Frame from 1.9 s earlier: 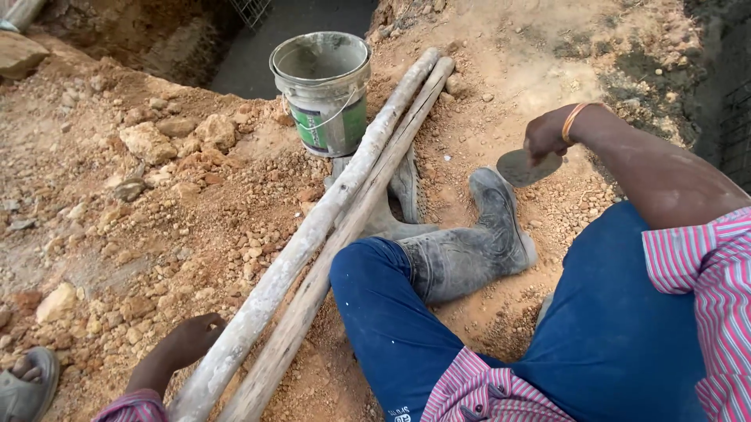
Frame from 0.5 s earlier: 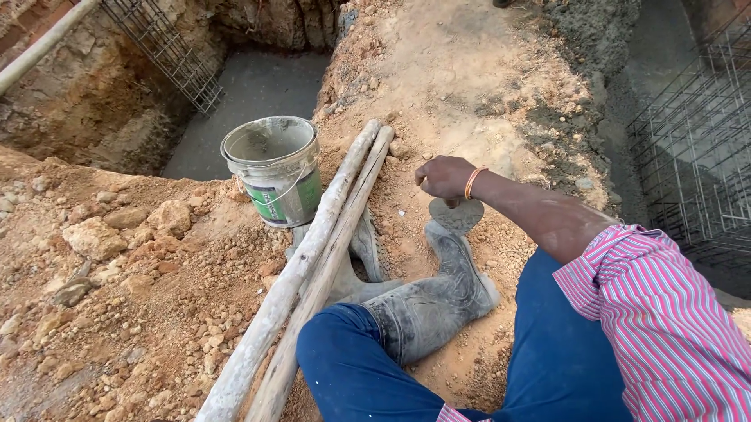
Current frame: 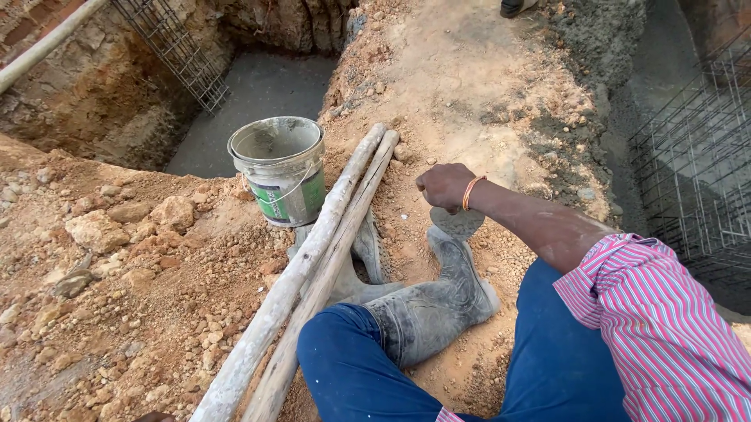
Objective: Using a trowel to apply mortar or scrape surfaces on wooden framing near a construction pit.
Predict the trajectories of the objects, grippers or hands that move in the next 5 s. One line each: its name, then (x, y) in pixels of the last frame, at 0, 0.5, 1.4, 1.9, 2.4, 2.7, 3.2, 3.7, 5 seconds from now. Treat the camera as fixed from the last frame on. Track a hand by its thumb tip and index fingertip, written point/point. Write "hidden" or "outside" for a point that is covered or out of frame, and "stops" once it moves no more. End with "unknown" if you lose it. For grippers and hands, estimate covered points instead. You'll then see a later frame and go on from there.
metal trowel with wooden handle: (456, 219) (455, 220) (595, 5) (538, 54) (466, 176) (458, 202) (456, 204) (459, 206) (442, 180)
right hand: (432, 194)/(425, 193) (438, 189)/(443, 190) (523, 81)/(545, 58) (483, 102)/(486, 105) (496, 178)/(495, 177) (486, 192)/(486, 190) (492, 199)/(487, 194) (494, 206)/(490, 197) (471, 183)/(480, 167)

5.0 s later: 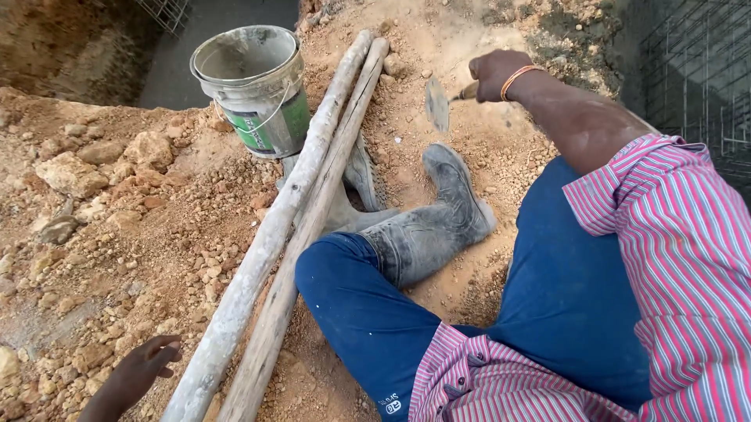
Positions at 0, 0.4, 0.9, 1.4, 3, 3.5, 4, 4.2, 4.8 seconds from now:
metal trowel with wooden handle: (438, 103) (441, 122) (441, 109) (435, 85) hidden hidden hidden (462, 136) (457, 113)
left hand: (174, 343)/(179, 343) (175, 343)/(179, 342) (178, 342)/(182, 340) (180, 343)/(184, 343) (206, 338)/(208, 336) (206, 339)/(208, 339) (199, 345)/(198, 347) (196, 348)/(195, 348) (197, 327)/(199, 324)
right hand: (469, 105)/(480, 84) (465, 116)/(482, 108) (468, 98)/(464, 91) (468, 96)/(466, 94) unknown

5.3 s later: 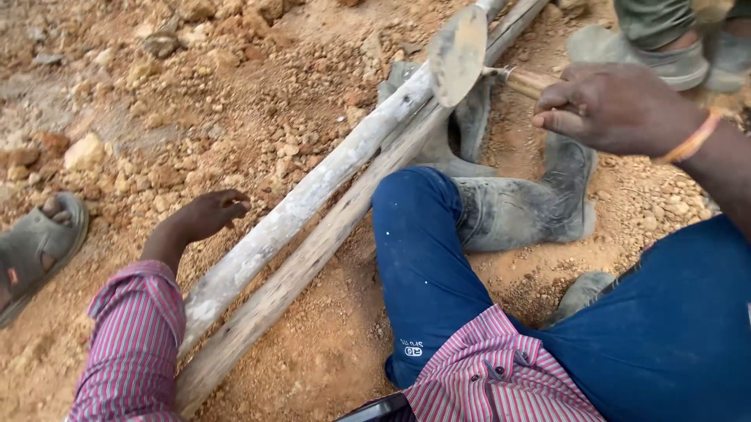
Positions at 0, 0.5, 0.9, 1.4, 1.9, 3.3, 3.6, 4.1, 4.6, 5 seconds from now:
metal trowel with wooden handle: (462, 59) (370, 172) (364, 193) (355, 177) (363, 178) (352, 195) (352, 201) (352, 187) (353, 210) (342, 221)
right hand: (543, 124)/(547, 109) (487, 210)/(471, 195) (477, 229)/(458, 214) (471, 221)/(454, 207) (476, 216)/(463, 203) (463, 227)/(450, 214) (463, 230)/(450, 219) (464, 219)/(454, 207) (481, 216)/(465, 206) (460, 231)/(444, 220)

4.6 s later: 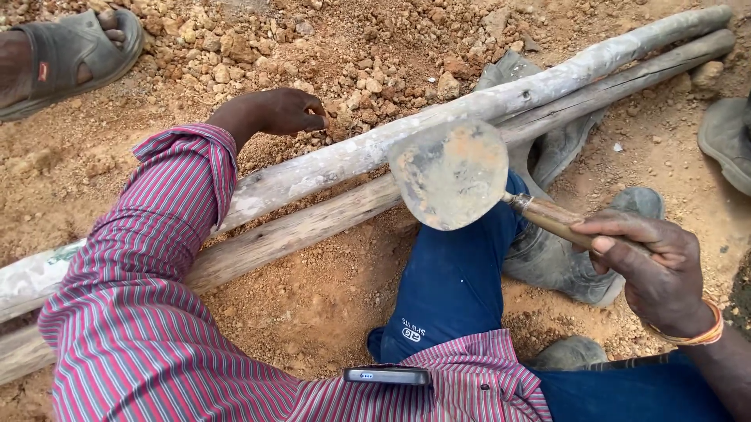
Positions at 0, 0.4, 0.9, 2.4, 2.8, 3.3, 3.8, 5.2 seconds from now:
metal trowel with wooden handle: (455, 177) (439, 182) (441, 178) (405, 184) (371, 221) (382, 222) (460, 163) (490, 135)
right hand: (596, 246)/(582, 230) (563, 251)/(548, 232) (555, 247)/(534, 224) (493, 281)/(479, 244) (482, 287)/(466, 259) (484, 296)/(471, 258) (552, 261)/(549, 208) (516, 243)/(503, 227)

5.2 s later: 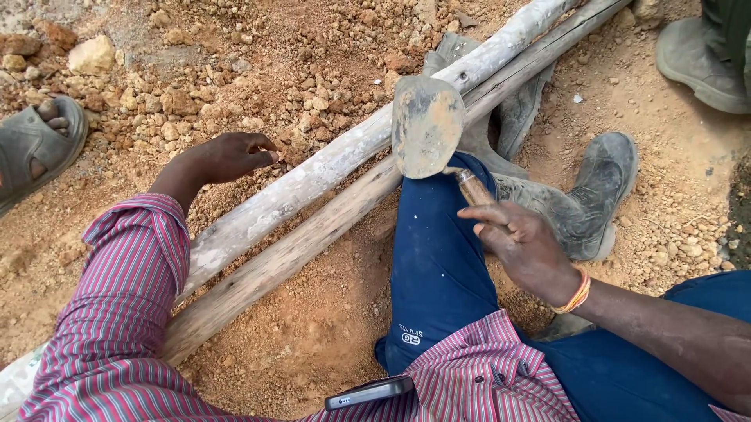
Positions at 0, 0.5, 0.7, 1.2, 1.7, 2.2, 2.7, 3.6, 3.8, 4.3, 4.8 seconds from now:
metal trowel with wooden handle: (427, 131) (560, 102) (563, 77) (521, 62) (518, 49) (517, 68) (500, 66) (516, 61) (511, 48) (512, 68) (527, 53)
right hand: (480, 230)/(465, 217) (631, 172)/(619, 155) (634, 154)/(625, 124) (575, 131)/(558, 100) (593, 110)/(578, 80) (579, 113)/(571, 82) (566, 124)/(555, 88) (576, 97)/(575, 69) (580, 98)/(574, 70) (575, 102)/(573, 77) (633, 83)/(630, 69)

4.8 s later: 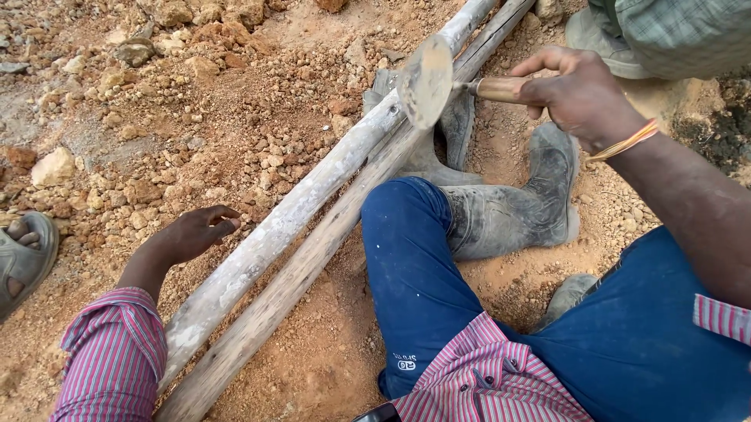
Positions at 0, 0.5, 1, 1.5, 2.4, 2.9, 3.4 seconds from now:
metal trowel with wooden handle: (428, 83) (440, 89) (440, 75) (451, 68) (447, 77) (439, 88) (440, 87)
right hand: (519, 89)/(516, 78) (545, 78)/(519, 89) (533, 76)/(517, 66) (546, 62)/(529, 54) (535, 71)/(528, 64) (502, 110)/(502, 90) (500, 112)/(502, 93)

